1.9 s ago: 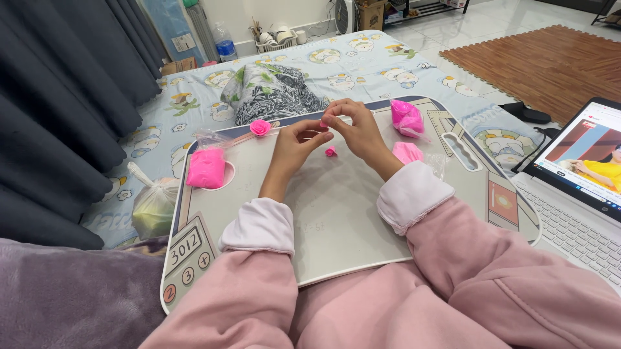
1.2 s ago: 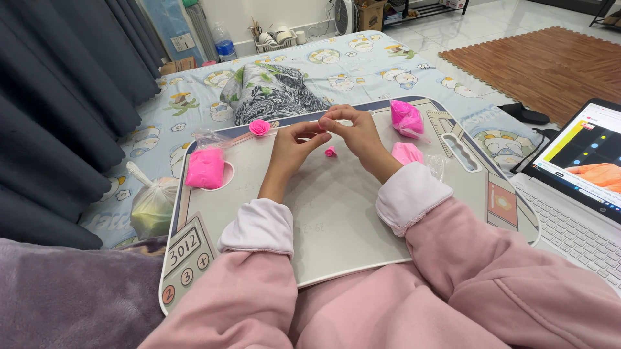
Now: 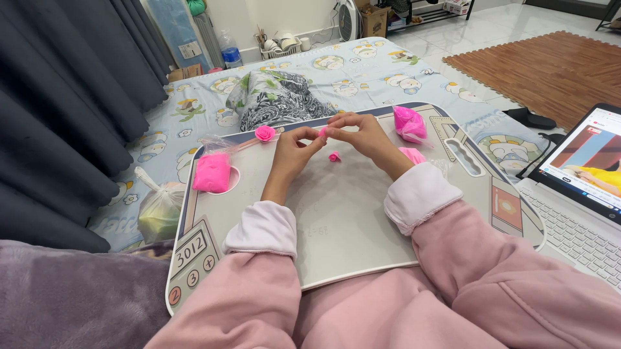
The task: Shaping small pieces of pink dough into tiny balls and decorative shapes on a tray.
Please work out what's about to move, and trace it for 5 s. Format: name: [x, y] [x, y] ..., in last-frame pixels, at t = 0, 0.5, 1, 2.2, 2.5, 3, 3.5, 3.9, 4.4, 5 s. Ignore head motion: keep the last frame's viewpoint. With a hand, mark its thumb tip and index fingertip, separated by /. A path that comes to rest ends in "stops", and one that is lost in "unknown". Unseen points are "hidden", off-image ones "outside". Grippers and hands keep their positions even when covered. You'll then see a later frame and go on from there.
small pink dough rose: [334, 157] [334, 157] [334, 157] [334, 157] [334, 157] [334, 157] [336, 156] [338, 158] [338, 143] [302, 121]
flat pink dough petal: [323, 132] [323, 133] [321, 132] [319, 130] [332, 125] [345, 130] [348, 123] [348, 120] [347, 118] [326, 119]
left hand: [329, 138]/[325, 135] [323, 133]/[321, 130] [321, 133]/[319, 131] [324, 139]/[314, 115] [325, 143]/[308, 110] [318, 148]/[334, 150] [330, 153]/[338, 152] [332, 159]/[340, 153] [337, 151]/[339, 140] [306, 134]/[301, 118]
right hand: [323, 132]/[325, 128] [324, 134]/[324, 131] [322, 133]/[323, 130] [320, 126]/[322, 124] [334, 124]/[334, 122] [350, 128]/[348, 130] [352, 121]/[350, 122] [352, 120]/[350, 121] [352, 117]/[348, 117] [333, 119]/[328, 116]

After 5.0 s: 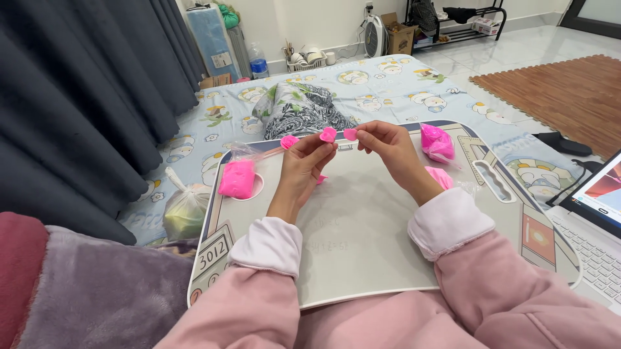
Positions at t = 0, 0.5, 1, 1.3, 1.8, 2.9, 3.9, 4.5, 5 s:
small pink dough rose: [328, 135] [336, 136] [337, 136] [338, 137] [337, 138] [333, 140] [335, 144] stops
left hand: [330, 147]/[326, 131] [336, 148]/[333, 131] [338, 147]/[335, 130] [339, 147]/[337, 129] [341, 149]/[337, 132] [345, 149]/[332, 138] [349, 153]/[338, 141] [352, 154]/[345, 137] [349, 154]/[342, 135]
right hand: [358, 134]/[353, 131] [353, 135]/[347, 132] [354, 136]/[345, 130] [357, 135]/[347, 131] [348, 142]/[344, 135] [345, 145]/[340, 137] [347, 143]/[338, 142] [349, 141]/[341, 141] [348, 143]/[345, 142]

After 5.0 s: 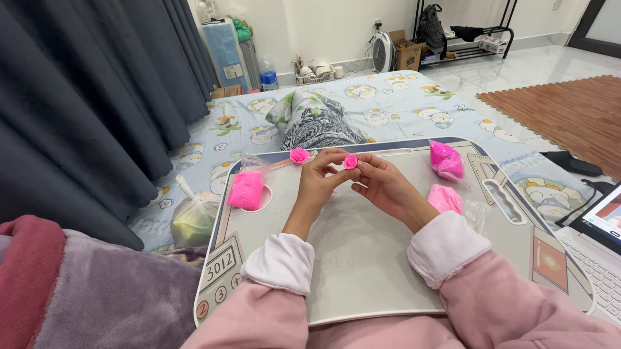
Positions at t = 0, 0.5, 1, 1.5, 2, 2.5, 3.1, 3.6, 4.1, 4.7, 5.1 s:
small pink dough rose: [350, 161] [350, 161] [352, 162] [355, 168] [352, 172] stops
tapered lump of pink dough: [329, 192] [329, 192] [329, 192] [316, 179] [316, 167] [315, 169] [331, 178] [325, 176] [314, 179] [315, 186] [315, 186]
left hand: [361, 171]/[353, 153] [359, 173]/[353, 154] [333, 191]/[331, 171] [331, 194]/[327, 182] [330, 176]/[327, 176] [327, 174]/[328, 176] [340, 178]/[342, 185] [335, 173]/[339, 176] [326, 186]/[325, 176] [331, 162]/[328, 161] [343, 163]/[347, 168]
right hand: [360, 160]/[357, 159] [359, 162]/[355, 160] [357, 163]/[353, 158] [361, 166]/[361, 164] [354, 168]/[355, 167] [362, 168]/[361, 168] [339, 182]/[335, 168] [339, 176]/[338, 170] [351, 152]/[351, 154] [345, 163]/[339, 152] [342, 165]/[337, 151]

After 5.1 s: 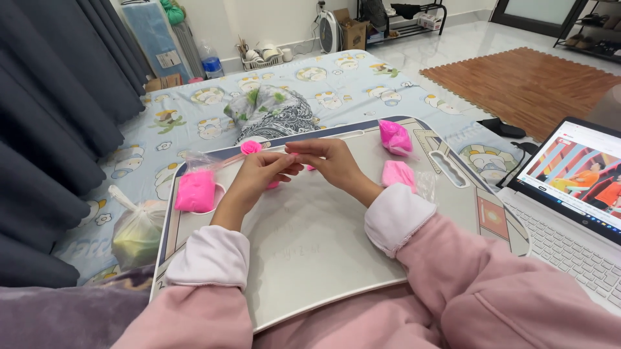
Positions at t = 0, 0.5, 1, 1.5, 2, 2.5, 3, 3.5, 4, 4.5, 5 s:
tapered lump of pink dough: [273, 184] [273, 184] [273, 184] [273, 184] [273, 184] [264, 187] [262, 193] stops
tiny pink dough ball: [294, 155] [291, 158] [293, 160] [300, 153] hidden hidden hidden hidden [280, 157] [281, 158] [281, 169]
left hand: [295, 156]/[301, 160] [288, 157]/[290, 160] [290, 161]/[290, 166] [270, 170]/[269, 169] [268, 180]/[268, 171] [265, 186]/[269, 178] [268, 160]/[267, 152] [234, 133]/[270, 120] [276, 136]/[289, 145] [282, 156]/[284, 158] [277, 169]/[280, 171]
right hand: [296, 158]/[288, 143] [290, 162]/[286, 150] [290, 164]/[288, 157] [292, 163]/[298, 158] [301, 151]/[297, 144] [301, 151]/[298, 150] [292, 153]/[293, 155] [261, 172]/[261, 164] [278, 161]/[276, 152] [281, 161]/[279, 151] [279, 171]/[279, 164]

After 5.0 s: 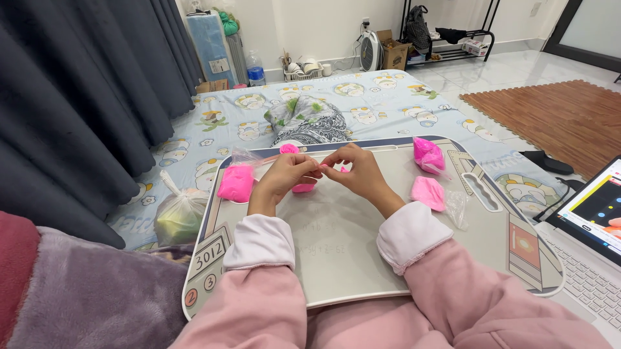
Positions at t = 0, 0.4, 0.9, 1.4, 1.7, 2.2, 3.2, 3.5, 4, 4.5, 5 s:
tiny pink dough ball: [323, 167] [327, 164] [326, 169] hidden hidden hidden hidden hidden hidden hidden [308, 165]
left hand: [320, 167]/[322, 169] [321, 171]/[324, 170] [324, 168]/[325, 169] [303, 182]/[301, 176] [300, 185]/[300, 175] [303, 186]/[302, 179] [292, 176]/[293, 176] [314, 140]/[317, 132] [280, 132]/[309, 121] [278, 136]/[309, 120] [269, 138]/[299, 119]
right hand: [322, 169]/[322, 162] [326, 167]/[326, 159] [324, 171]/[324, 165] [328, 168]/[331, 166] [329, 167]/[327, 161] [330, 164]/[330, 161] [326, 165]/[325, 162] [312, 173]/[314, 167] [304, 171]/[302, 168] [310, 166]/[309, 164] [314, 167]/[312, 167]

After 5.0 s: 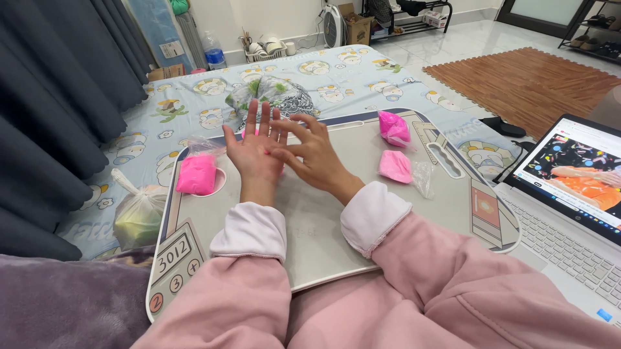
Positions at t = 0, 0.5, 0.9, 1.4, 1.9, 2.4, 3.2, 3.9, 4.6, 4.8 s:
tiny pink dough ball: [268, 152] [269, 150] [271, 149] [275, 147] [297, 130] [292, 135] [296, 139] [300, 142] stops
left hand: [223, 126]/[254, 103] [225, 124]/[256, 103] [231, 123]/[264, 103] [240, 114]/[274, 100] [293, 140]/[289, 123] [292, 138]/[289, 129] [301, 147]/[297, 139] [310, 156]/[303, 143] [311, 156]/[304, 147] [308, 149]/[305, 144]
right hand: [273, 154]/[272, 154] [265, 159]/[263, 153] [272, 153]/[269, 147] [274, 150]/[276, 142] [294, 131]/[296, 130] [294, 135]/[294, 122] [296, 137]/[296, 137] stops

